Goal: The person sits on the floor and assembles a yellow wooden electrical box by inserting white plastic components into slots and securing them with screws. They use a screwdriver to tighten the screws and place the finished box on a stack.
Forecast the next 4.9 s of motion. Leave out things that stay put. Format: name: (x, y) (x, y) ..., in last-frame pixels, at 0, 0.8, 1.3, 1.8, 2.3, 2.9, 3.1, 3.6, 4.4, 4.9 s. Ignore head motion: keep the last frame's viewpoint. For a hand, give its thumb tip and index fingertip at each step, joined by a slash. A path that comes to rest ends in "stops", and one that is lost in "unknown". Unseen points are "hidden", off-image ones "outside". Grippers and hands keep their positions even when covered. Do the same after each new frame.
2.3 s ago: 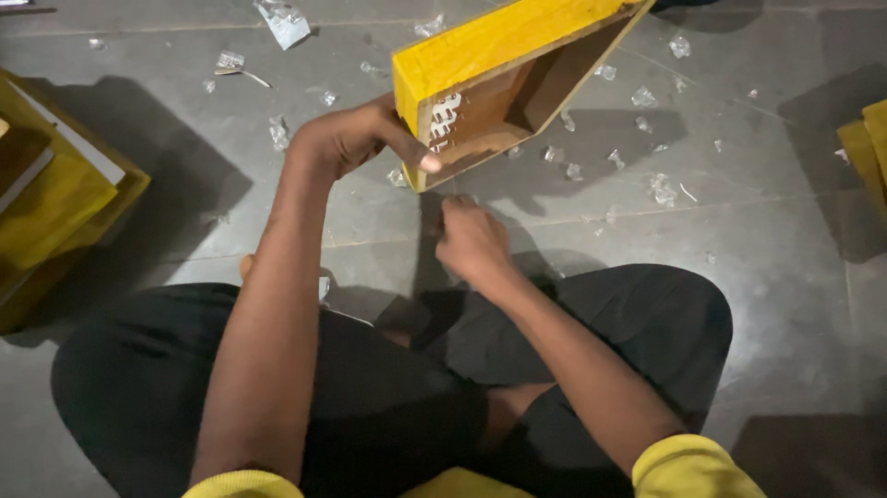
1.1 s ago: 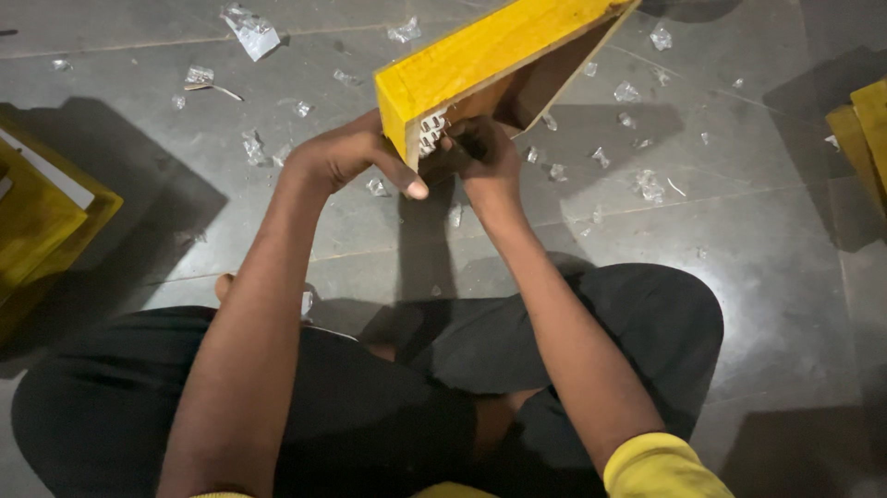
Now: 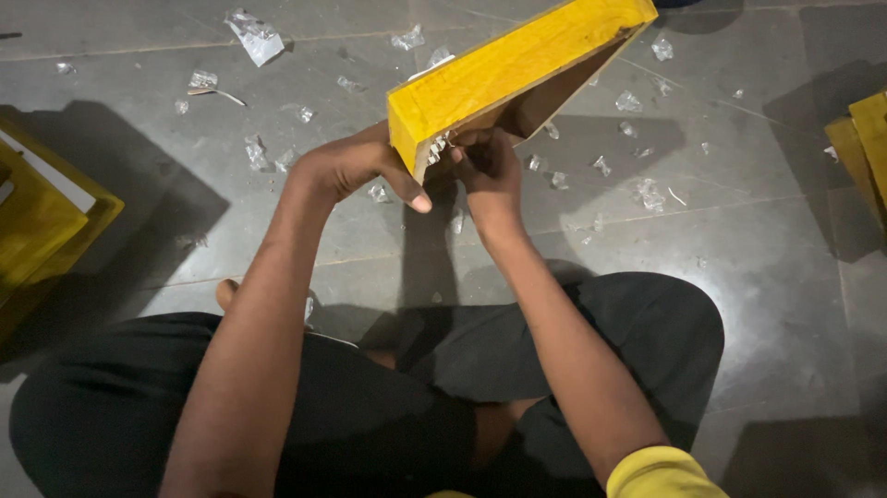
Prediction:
left hand: (416, 208)/(447, 141) (422, 206)/(445, 127) (420, 206)/(452, 134) (418, 205)/(442, 118) (418, 208)/(446, 116) (420, 206)/(442, 116) (420, 207)/(447, 118) (417, 207)/(444, 124) (416, 207)/(438, 111) (420, 204)/(441, 105)
right hand: (454, 153)/(466, 143) (468, 137)/(462, 140) (441, 169)/(458, 140) (474, 181)/(477, 163) (437, 178)/(449, 161) (449, 195)/(452, 168) (446, 188)/(447, 171) (464, 182)/(466, 189) (455, 199)/(449, 187) (464, 196)/(455, 185)

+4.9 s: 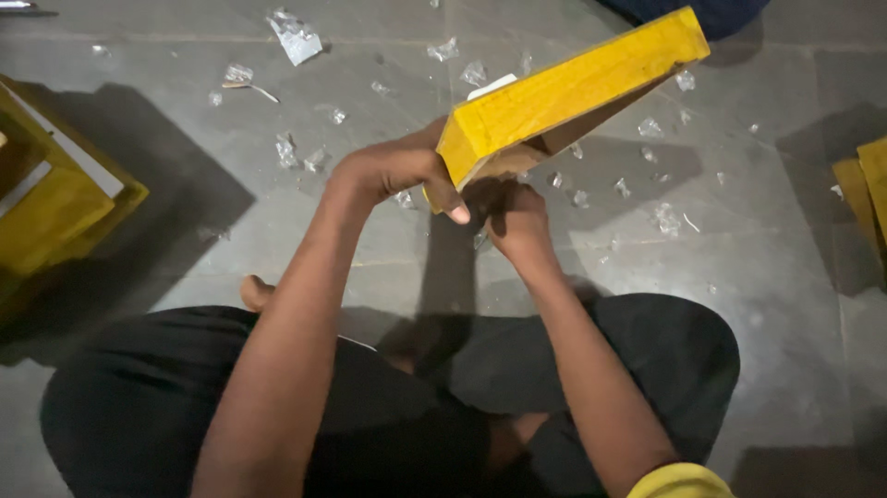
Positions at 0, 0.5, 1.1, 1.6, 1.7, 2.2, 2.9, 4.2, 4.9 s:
left hand: (458, 212)/(478, 117) (456, 218)/(489, 145) (455, 218)/(485, 132) (453, 218)/(487, 133) (451, 219)/(483, 134) (456, 220)/(479, 124) (454, 217)/(485, 131) (457, 214)/(485, 119) (454, 208)/(480, 128)
right hand: (489, 206)/(479, 195) (488, 166)/(505, 146) (487, 170)/(504, 151) (483, 161)/(482, 159) (487, 160)/(480, 164) (486, 163)/(480, 152) (488, 186)/(494, 151) (484, 191)/(504, 157) (431, 234)/(434, 222)

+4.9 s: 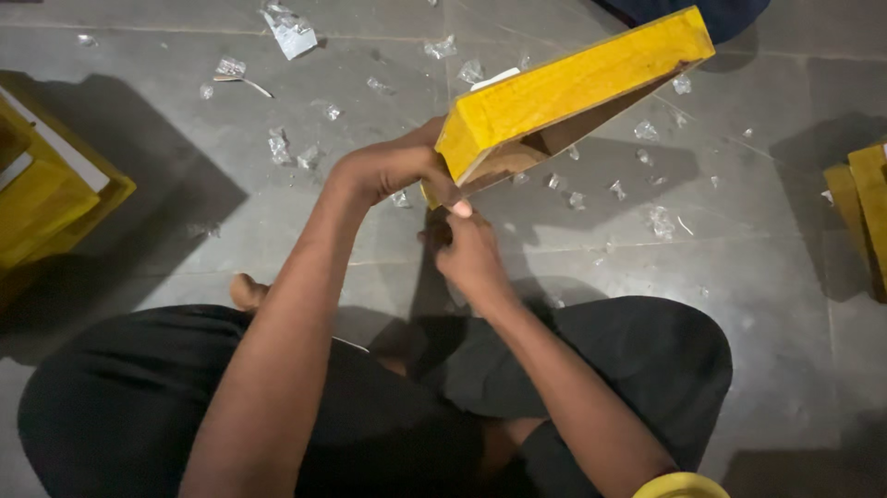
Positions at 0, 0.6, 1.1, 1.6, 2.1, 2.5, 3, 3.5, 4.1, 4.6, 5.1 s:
yellow wooden electrical box: (560, 105) (566, 99) (541, 100) (573, 108) (575, 118) (577, 115) (574, 114) (575, 116) (571, 114) (572, 108) (565, 107)
left hand: (457, 209)/(484, 127) (453, 211)/(472, 142) (458, 202)/(484, 158) (460, 227)/(480, 148) (460, 232)/(478, 150) (459, 231)/(475, 146) (458, 236)/(485, 141) (458, 234)/(483, 143) (453, 235)/(481, 141) stops
right hand: (431, 234)/(434, 221) (444, 248)/(441, 231) (500, 185)/(502, 174) (488, 176)/(490, 168) (494, 177)/(502, 155) (498, 179)/(501, 164) (484, 179)/(493, 166) (476, 190)/(495, 163) (480, 188)/(505, 154) (480, 189)/(493, 158) (476, 191)/(493, 162)

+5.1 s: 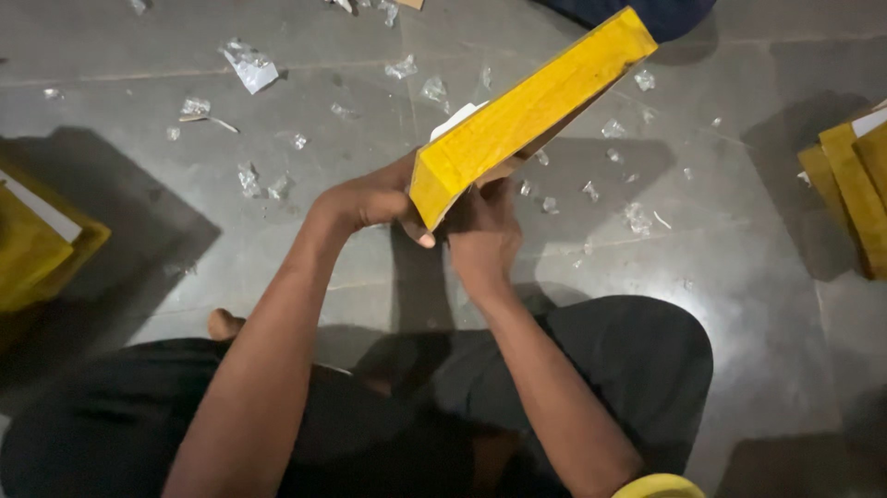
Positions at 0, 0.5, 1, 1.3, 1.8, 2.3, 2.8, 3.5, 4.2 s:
left hand: (430, 247)/(453, 157) (432, 247)/(450, 153) (433, 245)/(449, 153) (430, 247)/(450, 158) (432, 247)/(452, 172) (244, 87)/(220, 58) (203, 109)/(204, 101) (363, 272)/(344, 262) (335, 257)/(325, 238)
right hand: (452, 205)/(464, 175) (462, 201)/(477, 175) (473, 207)/(491, 167) (474, 212)/(482, 166) (469, 207)/(491, 154) (501, 192)/(517, 156) (509, 193)/(522, 170) (362, 286)/(363, 278) (358, 253)/(355, 251)

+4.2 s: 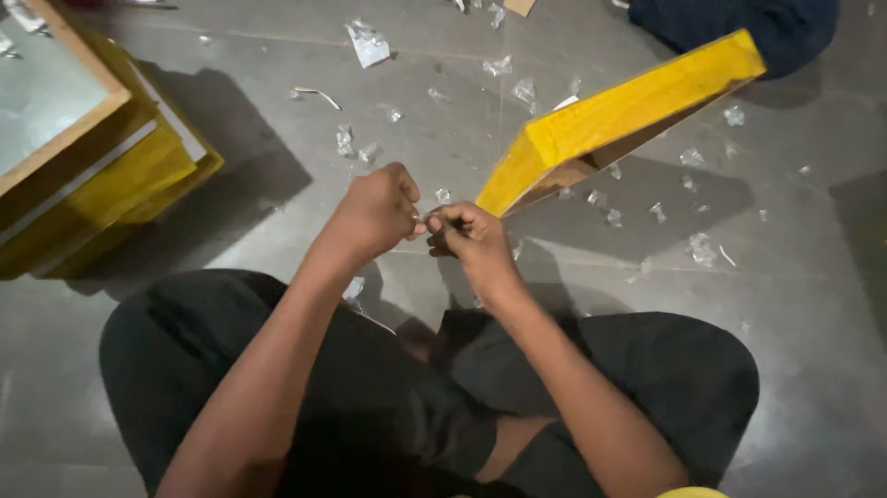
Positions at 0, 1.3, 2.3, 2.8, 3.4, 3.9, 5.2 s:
short white wire piece: (420, 219) hidden (436, 221) (419, 224) (403, 211) (417, 216) (422, 233)
left hand: (416, 219)/(410, 201) (423, 196)/(416, 211) (426, 225)/(426, 220) (422, 232)/(422, 216) (421, 216)/(418, 208) (416, 223)/(420, 200) (409, 230)/(417, 226)
right hand: (436, 221)/(433, 219) (419, 255)/(414, 264) (445, 231)/(446, 227) (435, 237)/(443, 232) (433, 235)/(432, 224) (436, 230)/(437, 217) (443, 242)/(440, 222)

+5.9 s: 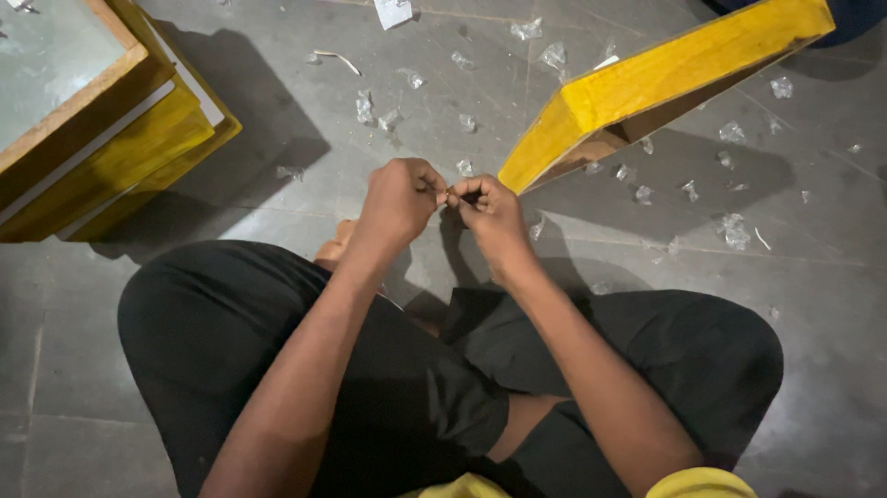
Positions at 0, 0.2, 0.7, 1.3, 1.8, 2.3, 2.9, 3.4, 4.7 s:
short white wire piece: (443, 191) (442, 182) (444, 180) (432, 170) (425, 171) (438, 176) (442, 182) stops
left hand: (436, 194)/(441, 187) (442, 193)/(440, 187) (445, 181)/(443, 179) (444, 177)/(441, 173) (440, 170)/(438, 170) (432, 178)/(440, 168) (438, 185)/(442, 177) stops
right hand: (454, 200)/(455, 191) (460, 199)/(455, 185) (456, 189)/(455, 187) (458, 194)/(466, 197) (470, 202)/(456, 170) (458, 212)/(461, 185) (465, 211)/(467, 181) stops

